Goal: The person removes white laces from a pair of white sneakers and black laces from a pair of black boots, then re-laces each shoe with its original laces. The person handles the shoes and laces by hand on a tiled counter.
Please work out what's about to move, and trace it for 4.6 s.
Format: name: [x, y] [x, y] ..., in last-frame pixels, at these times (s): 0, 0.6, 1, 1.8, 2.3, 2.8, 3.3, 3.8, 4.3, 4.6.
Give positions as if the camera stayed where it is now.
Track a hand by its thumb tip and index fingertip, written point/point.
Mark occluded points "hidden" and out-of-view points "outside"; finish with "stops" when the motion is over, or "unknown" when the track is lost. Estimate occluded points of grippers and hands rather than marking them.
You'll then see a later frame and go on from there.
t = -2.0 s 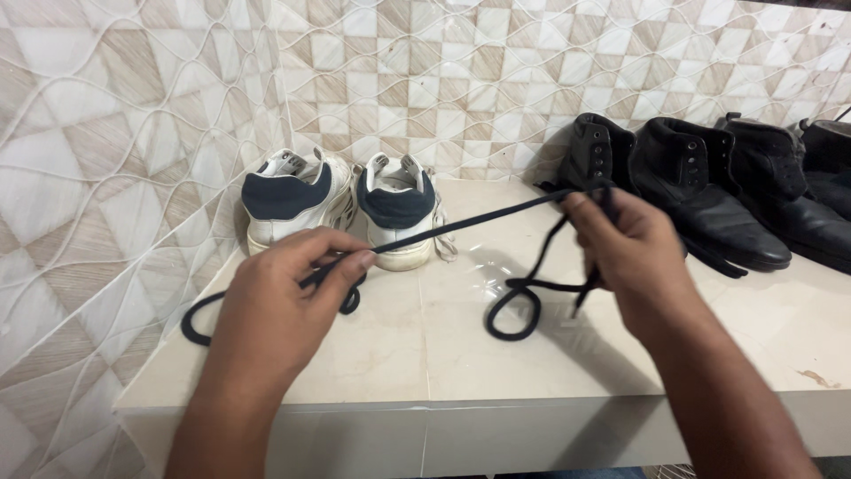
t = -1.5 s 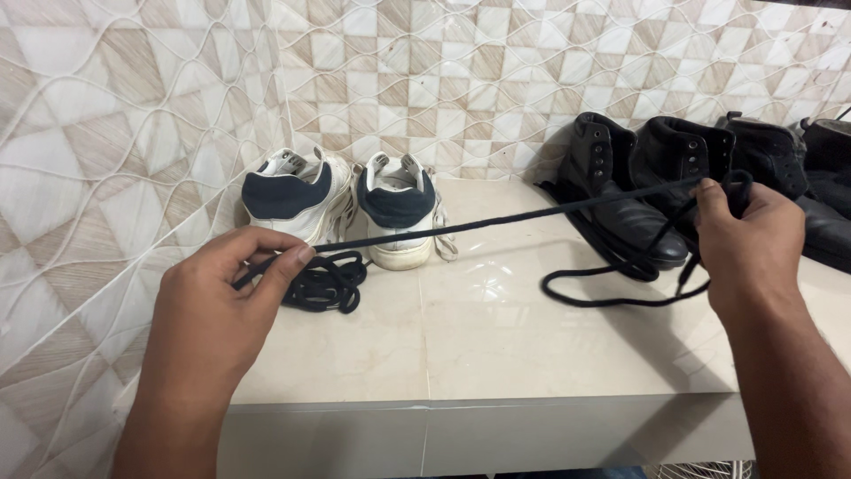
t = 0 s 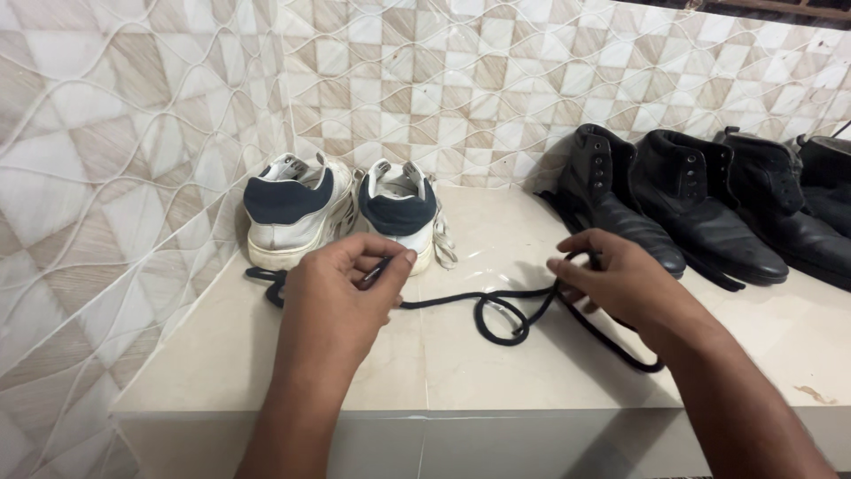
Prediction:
black shoelace: [512, 295] [492, 302] [503, 346] [577, 318] [581, 320] [579, 318] [430, 261] [444, 245] [476, 288] [489, 272]
left hand: [407, 260]/[401, 256] [435, 268]/[426, 279] [471, 288]/[459, 274] [451, 270]/[445, 262] [445, 269]/[449, 248] [440, 257]/[439, 262] [379, 230]/[378, 236] [277, 235]/[276, 250] [472, 245]/[439, 221] [470, 275]/[472, 295]
right hand: [549, 263]/[561, 256] [527, 310]/[527, 308] [482, 268]/[475, 261] [465, 259]/[466, 252] [461, 267]/[460, 254] [447, 272]/[450, 255] [452, 279]/[440, 291] [556, 235]/[548, 270] [511, 244]/[505, 274] [500, 267]/[502, 291]

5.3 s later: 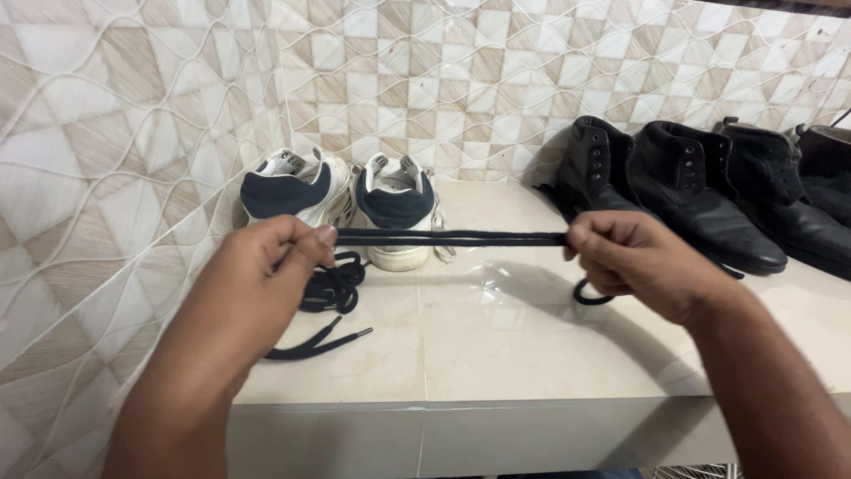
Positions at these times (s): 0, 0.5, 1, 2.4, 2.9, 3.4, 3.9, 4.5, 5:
black shoelace: [445, 238] [484, 260] [472, 270] [484, 271] [471, 282] [467, 281] [468, 309] [460, 314] [467, 276]
left hand: [327, 237]/[331, 265] [333, 208]/[350, 244] [446, 216]/[449, 257] [463, 276]/[451, 296] [433, 293]/[425, 293] [428, 295]/[414, 298] [406, 295]/[402, 294] [408, 300]/[404, 304] [420, 302]/[405, 307]
right hand: [578, 230]/[572, 261] [607, 216]/[620, 258] [487, 284]/[473, 275] [523, 183]/[525, 187] [494, 253]/[487, 242] [486, 302]/[476, 292] [459, 296]/[450, 290] [434, 303]/[432, 292] [496, 228]/[493, 220]

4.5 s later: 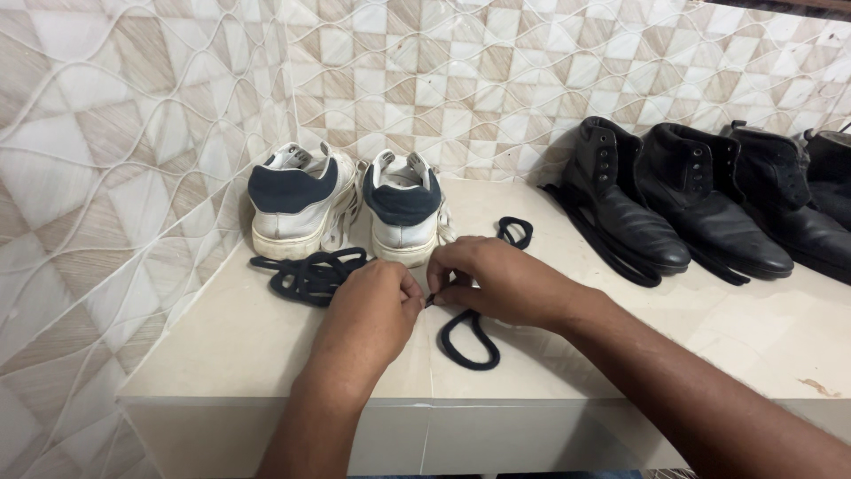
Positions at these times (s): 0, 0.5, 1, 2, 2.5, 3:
black shoelace: [468, 314] [476, 276] [483, 277] [483, 276] [477, 292] [472, 299]
left hand: [416, 299]/[412, 303] [428, 302]/[413, 306] [428, 309]/[418, 314] [441, 314]/[425, 307] [390, 324]/[379, 324] [412, 345]/[395, 319]
right hand: [443, 303]/[441, 291] [505, 229]/[503, 221] [526, 222]/[526, 219] [530, 233]/[528, 228] [573, 255]/[568, 251] [548, 282]/[540, 253]

